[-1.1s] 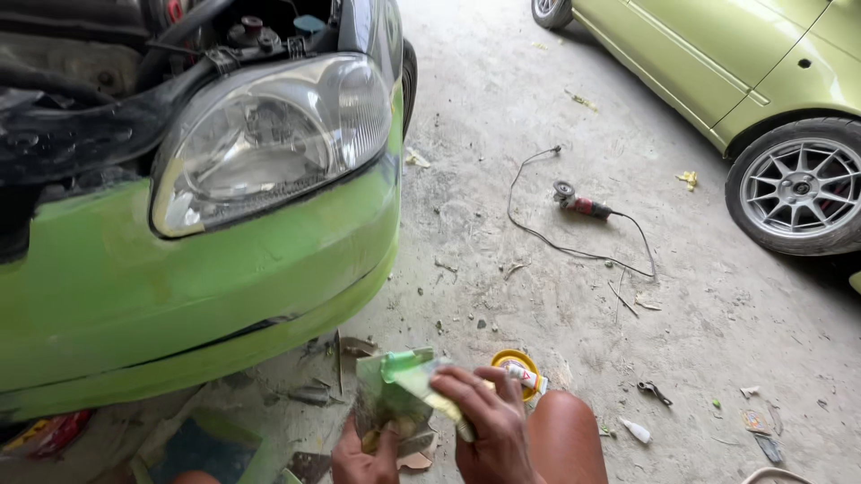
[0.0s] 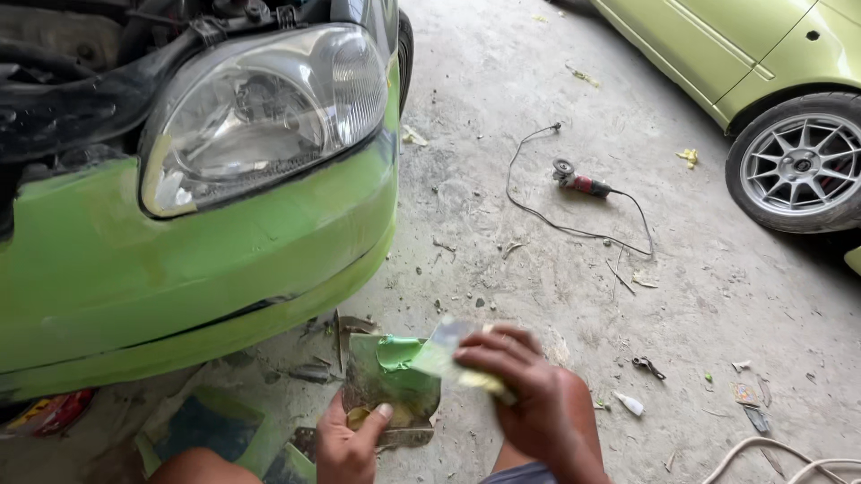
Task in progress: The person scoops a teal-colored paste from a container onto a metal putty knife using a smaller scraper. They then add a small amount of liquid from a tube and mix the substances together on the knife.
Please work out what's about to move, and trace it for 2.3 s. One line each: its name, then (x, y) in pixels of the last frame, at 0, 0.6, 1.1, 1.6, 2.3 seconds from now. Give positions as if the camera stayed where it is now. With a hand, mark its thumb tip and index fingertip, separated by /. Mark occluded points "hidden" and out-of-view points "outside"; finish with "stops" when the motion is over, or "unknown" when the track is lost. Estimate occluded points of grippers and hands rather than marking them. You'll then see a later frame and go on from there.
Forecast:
wide metal putty knife with green paste: (391, 384) (409, 400) (412, 397) (418, 390) (404, 388)
small scraper with yellowish grip: (457, 360) (506, 340) (511, 367) (523, 372) (490, 372)
right hand: (481, 380)/(454, 366) (512, 364)/(507, 348) (509, 374)/(496, 365) (522, 354)/(507, 322) (495, 375)/(486, 369)

